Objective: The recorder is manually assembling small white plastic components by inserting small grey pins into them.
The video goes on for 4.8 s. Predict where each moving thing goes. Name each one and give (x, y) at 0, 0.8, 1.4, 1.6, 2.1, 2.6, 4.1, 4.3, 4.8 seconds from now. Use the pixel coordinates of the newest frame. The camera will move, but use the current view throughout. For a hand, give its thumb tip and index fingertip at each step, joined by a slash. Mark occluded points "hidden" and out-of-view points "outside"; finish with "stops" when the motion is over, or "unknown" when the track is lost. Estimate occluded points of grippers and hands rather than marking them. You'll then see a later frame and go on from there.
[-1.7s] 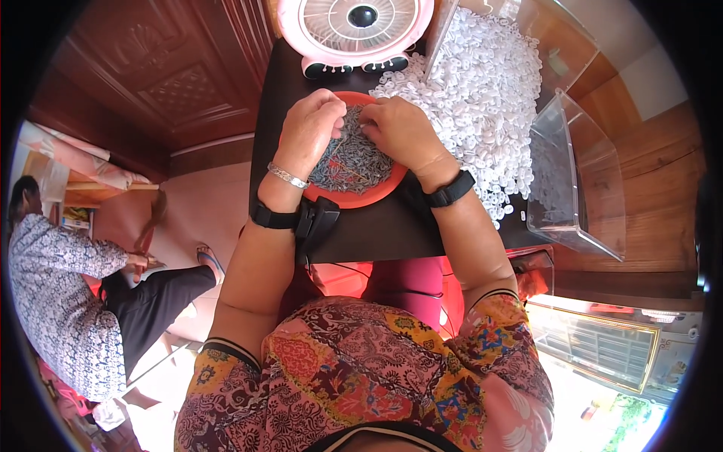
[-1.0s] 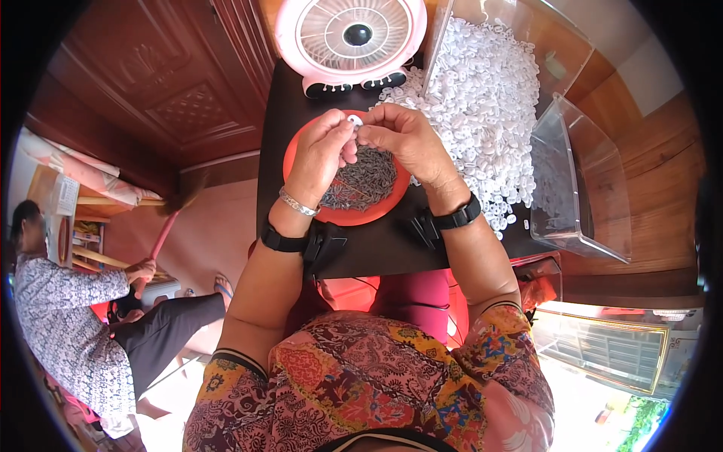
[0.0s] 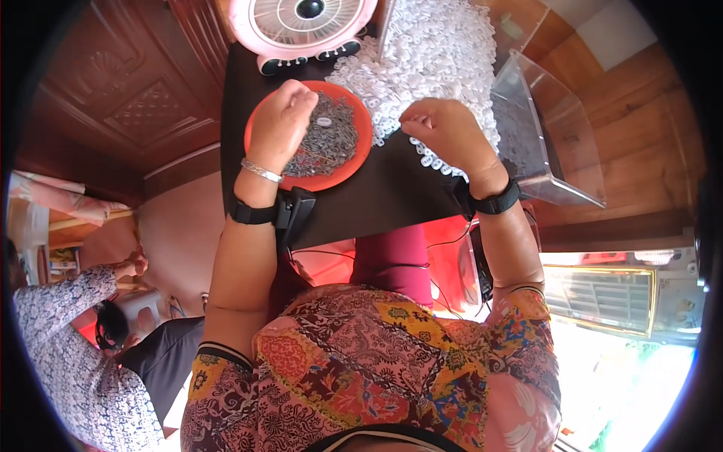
white oval plastic piece: hidden hidden hidden hidden hidden (440, 195) (315, 228) stops
left hand: (313, 94)/(309, 105) (362, 104)/(359, 113) (335, 226)/(339, 192) (317, 227)/(322, 198) (296, 221)/(293, 198) (281, 209)/(277, 197) (313, 229)/(317, 237) stops
right hand: (409, 122)/(409, 116) (477, 189)/(483, 181) (505, 192)/(508, 182) (498, 192)/(498, 182) (489, 191)/(488, 183) (446, 194)/(445, 186) (378, 182)/(377, 178) (383, 161)/(385, 160) (370, 159)/(367, 156)

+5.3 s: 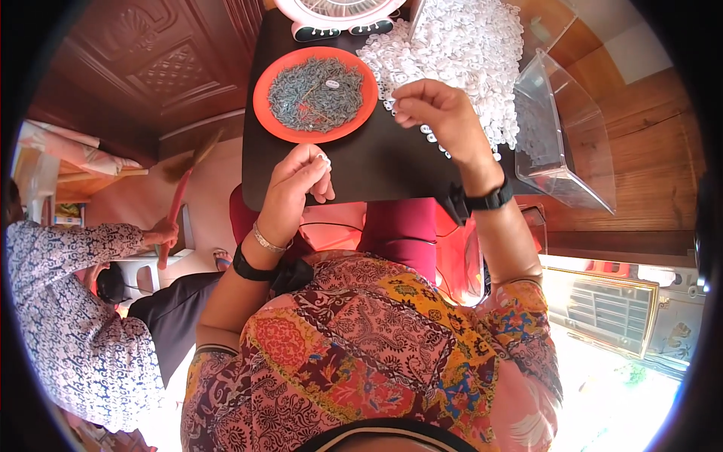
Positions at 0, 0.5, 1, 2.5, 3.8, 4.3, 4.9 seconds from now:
white oval plastic piece: (325, 159) (326, 177) (327, 177) (333, 173) (328, 155) (315, 144) (301, 145)
small grey pin: hidden hidden (332, 177) (337, 169) (332, 149) (315, 137) (301, 139)
white oval plastic piece: hidden hidden hidden hidden (417, 93) (336, 139) (333, 141)
left hand: (322, 160)/(326, 172) (326, 178)/(326, 186) (325, 179)/(325, 187) (331, 176)/(329, 186) (324, 153)/(329, 165) (306, 145)/(325, 151) (294, 144)/(307, 151)
right hand: (401, 105)/(394, 100) (336, 164)/(331, 172) (338, 169)/(335, 175) (381, 148)/(382, 131) (421, 99)/(414, 91) (347, 135)/(350, 132) (344, 138)/(333, 127)

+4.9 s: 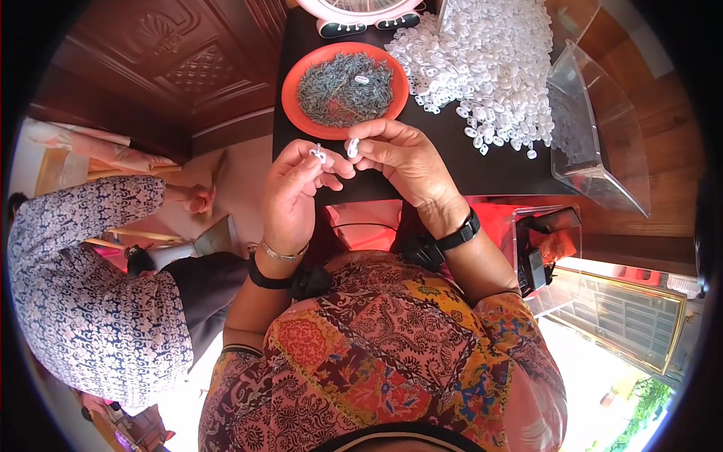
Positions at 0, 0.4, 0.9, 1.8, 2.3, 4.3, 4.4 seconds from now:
white oval plastic piece: (319, 155) (326, 161) (335, 169) (332, 171) (342, 173) (351, 194) (360, 192)
small grey pin: (319, 148) (329, 154) (339, 166) hidden hidden hidden hidden
white oval plastic piece: (352, 147) (345, 149) (345, 160) (335, 156) (341, 165) (352, 190) (359, 189)
left hand: (311, 154)/(326, 160) (322, 159)/(328, 170) (336, 172)/(335, 180) (331, 158)/(344, 165) (329, 162)/(348, 167) (133, 275)/(128, 275) (129, 290)/(127, 296)
right hand: (363, 144)/(352, 133) (354, 142)/(343, 134) (351, 157)/(339, 151) (338, 181)/(328, 155) (340, 184)/(331, 152) (345, 204)/(351, 183) (353, 202)/(359, 181)

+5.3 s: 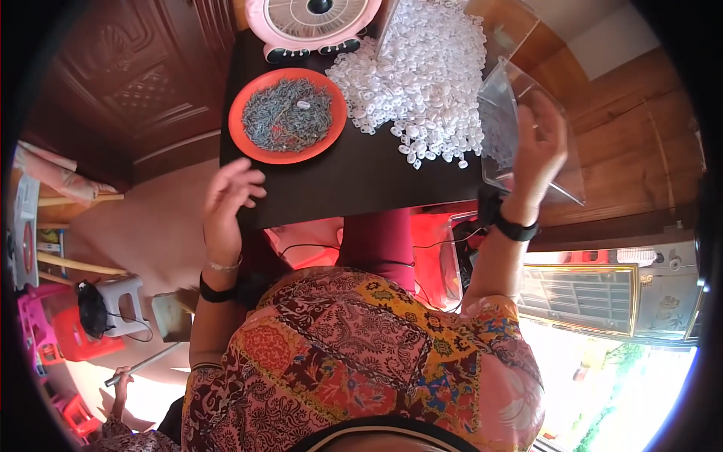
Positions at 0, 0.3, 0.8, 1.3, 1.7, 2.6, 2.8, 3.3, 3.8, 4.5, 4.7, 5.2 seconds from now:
white oval plastic piece: hidden hidden (362, 134) (336, 143) (323, 157) (291, 195) (294, 203) (297, 194) (286, 193) (273, 205) stops
left hand: (239, 188)/(246, 164) (100, 271)/(77, 263) (301, 214)/(309, 198) (300, 176)/(317, 179) (291, 186)/(300, 198) (288, 194)/(291, 204) (291, 201)/(294, 211) (294, 194)/(299, 203) (283, 193)/(288, 202) (273, 207)/(276, 215) unknown
right hand: (520, 109)/(534, 98) (402, 142)/(402, 135) (365, 138)/(362, 132) (344, 144)/(342, 142) (309, 196)/(305, 187) (385, 127)/(384, 127) (379, 132)/(379, 133) (375, 126)/(376, 125) (366, 122)/(372, 126) (282, 200)/(279, 202) (283, 199)/(282, 202) (288, 204)/(288, 205)

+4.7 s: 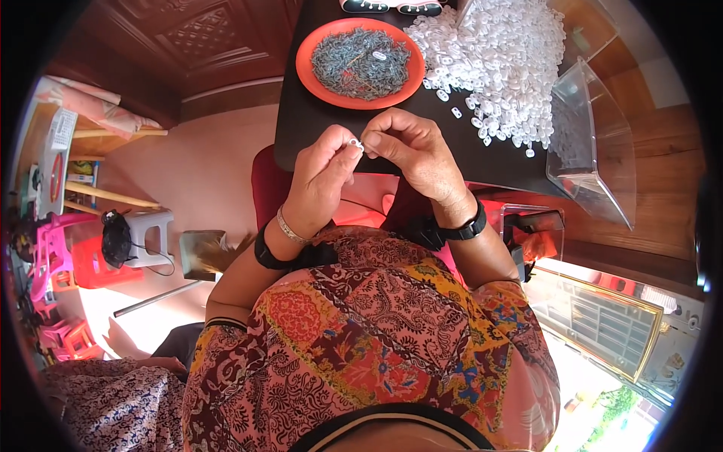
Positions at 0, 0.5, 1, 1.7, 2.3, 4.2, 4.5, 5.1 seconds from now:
white oval plastic piece: (356, 144) (358, 146) (354, 147) (342, 145) (331, 143) hidden (343, 133) (353, 139)
small grey pin: (363, 146) (361, 146) (357, 147) (348, 147) (336, 137) hidden (345, 129) hidden
white oval plastic piece: (380, 55) (380, 55) (380, 55) (380, 55) (377, 56) (354, 119) (352, 119) (354, 127)
right hand: (369, 139)/(366, 142) (371, 145)/(371, 148) (367, 146)/(367, 148) (355, 147)/(360, 148) (377, 53)/(383, 48) (360, 123)/(353, 112) (359, 123)/(352, 112) (351, 152)/(351, 122)

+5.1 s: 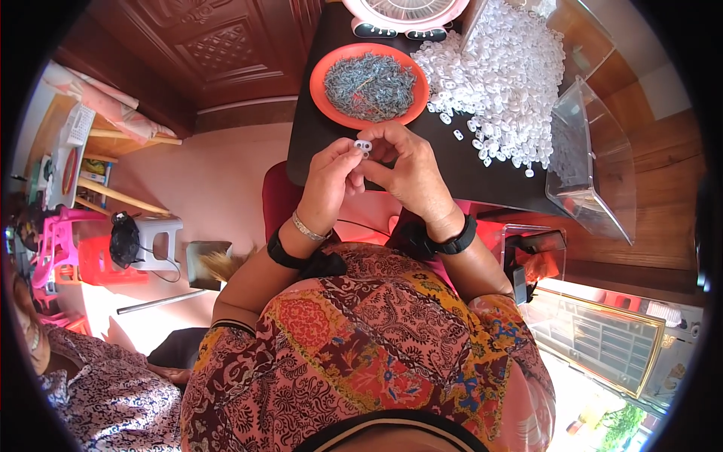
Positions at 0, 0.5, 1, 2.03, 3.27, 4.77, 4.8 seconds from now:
white oval plastic piece: (363, 146) (365, 149) (368, 146) (378, 145) (383, 166) hidden hidden
white oval plastic piece: (529, 173) (529, 173) (529, 173) (529, 173) (529, 173) (539, 161) (539, 163)
left hand: (354, 146)/(363, 161) (353, 140)/(365, 157) (356, 142)/(364, 156) (362, 146)/(371, 158) (361, 157)/(363, 176) (372, 145)/(379, 153) (371, 146)/(379, 155)
right hand: (362, 167)/(363, 140) (360, 170)/(364, 140) (369, 164)/(366, 140) (377, 163)/(371, 141) (361, 185)/(366, 156) (544, 160)/(548, 153) (542, 163)/(546, 157)

